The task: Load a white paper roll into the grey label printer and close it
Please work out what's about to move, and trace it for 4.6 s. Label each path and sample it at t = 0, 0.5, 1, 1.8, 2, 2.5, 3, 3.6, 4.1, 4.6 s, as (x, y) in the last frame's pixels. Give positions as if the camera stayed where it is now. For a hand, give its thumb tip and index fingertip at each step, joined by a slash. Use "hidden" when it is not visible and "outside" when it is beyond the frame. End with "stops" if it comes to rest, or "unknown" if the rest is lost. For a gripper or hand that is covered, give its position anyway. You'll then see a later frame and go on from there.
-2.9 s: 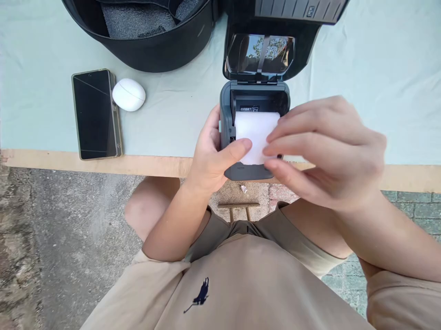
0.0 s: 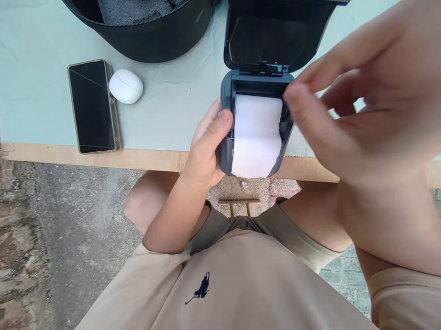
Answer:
grey label printer: (256, 121) (259, 122) (256, 119) (241, 106) (240, 108) (235, 109) (253, 117) (251, 119) (251, 117) (256, 120)
thick white paper roll with small core: (258, 119) (262, 119) (289, 107) (339, 85) stops
thin white paper roll with wide black core: (302, 107) (302, 107) (302, 107) (302, 107) (288, 112) (303, 107) (285, 101) (263, 113) (253, 123) (260, 129)
left hand: (227, 101)/(252, 87) (233, 108)/(251, 89) (226, 106)/(251, 85) (197, 100)/(232, 89) (198, 102)/(232, 91) (194, 103)/(231, 87) (237, 107)/(248, 90) (238, 108)/(247, 90) (254, 134)/(241, 94) (252, 148)/(244, 90)

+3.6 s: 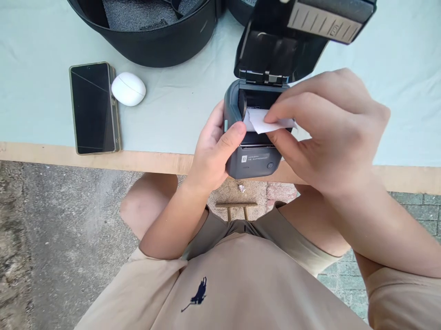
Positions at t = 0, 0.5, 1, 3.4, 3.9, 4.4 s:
thin white paper roll with wide black core: (267, 120) (259, 129) (264, 135) (261, 125) hidden hidden
left hand: (243, 114)/(251, 98) (257, 139)/(246, 101) (255, 153)/(247, 98) (236, 113)/(252, 96) (234, 110)/(256, 89) (237, 107)/(260, 92)
right hand: (276, 124)/(268, 130) (274, 146)/(274, 131) (339, 51)/(332, 16) (268, 129)/(264, 108) unknown

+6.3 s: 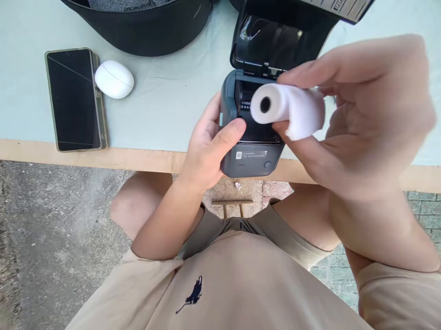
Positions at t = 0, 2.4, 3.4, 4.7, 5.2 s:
grey label printer: (253, 120) (256, 123) (261, 122) (262, 122) (264, 126)
thick white paper roll with small core: hidden (258, 133) (254, 167) (268, 123) (266, 124)
left hand: (242, 115)/(253, 97) (255, 154)/(248, 92) (248, 133)/(249, 92) (237, 109)/(260, 76) (247, 116)/(257, 82)

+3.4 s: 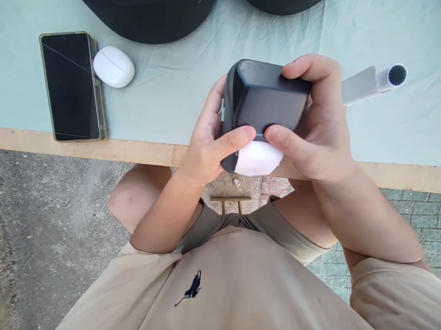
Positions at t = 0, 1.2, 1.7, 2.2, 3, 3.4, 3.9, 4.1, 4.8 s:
thick white paper roll with small core: (259, 158) (273, 113) (270, 116) (413, 48) (313, 94) (317, 92) stops
thin white paper roll with wide black core: (386, 80) (386, 80) (386, 80) (386, 80) (386, 80) (386, 80) hidden hidden (275, 100)
left hand: (253, 125)/(254, 82) (241, 99)/(266, 64) (252, 106)/(263, 72) (238, 95)/(269, 85) (241, 95)/(269, 80) (238, 93)/(261, 64) (240, 97)/(266, 82) (240, 96)/(269, 85) (248, 106)/(257, 73)

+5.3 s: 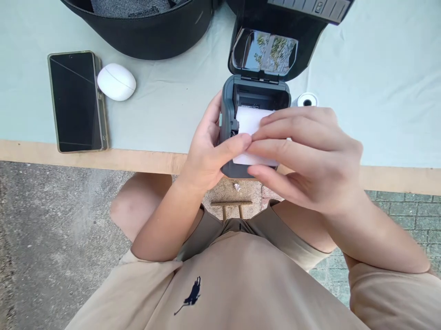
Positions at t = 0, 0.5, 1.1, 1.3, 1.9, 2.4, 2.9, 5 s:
grey label printer: (255, 123) (258, 124) (260, 124) (259, 128) (262, 131) (262, 129) (264, 128) (258, 124)
thin white paper roll with wide black core: (255, 126) (262, 129) (258, 161) (255, 169) (257, 170) (256, 164) (265, 128) (374, 89)
left hand: (254, 138)/(247, 94) (253, 156)/(237, 81) (243, 144)/(235, 89) (246, 132)/(249, 103) (241, 120)/(255, 101) (219, 103)/(253, 108) (243, 117)/(260, 98) (230, 108)/(256, 89)
right hand: (254, 166)/(256, 156) (310, 101)/outside (283, 145)/(285, 126) (274, 153)/(289, 113) (275, 153)/(282, 102) (271, 160)/(282, 94) unknown

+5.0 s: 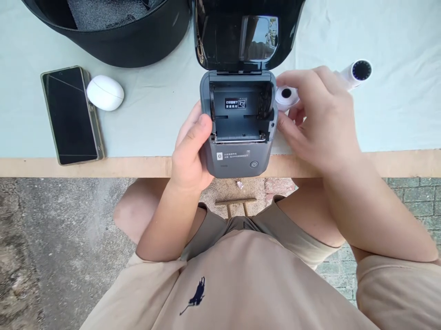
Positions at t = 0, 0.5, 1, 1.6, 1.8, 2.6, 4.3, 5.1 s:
thick white paper roll with small core: (285, 97) (296, 93) (265, 95) (246, 113) (240, 127) (245, 128) (242, 166) (246, 126)
left hand: (206, 107)/(232, 85) (199, 106)/(228, 86) (218, 112)/(231, 93) (220, 113)/(234, 91) (216, 115)/(226, 100) (242, 151)/(223, 86) (201, 109)/(232, 94) (215, 110)/(236, 90)
right hand: (277, 115)/(272, 86) (303, 86)/(281, 76) unknown

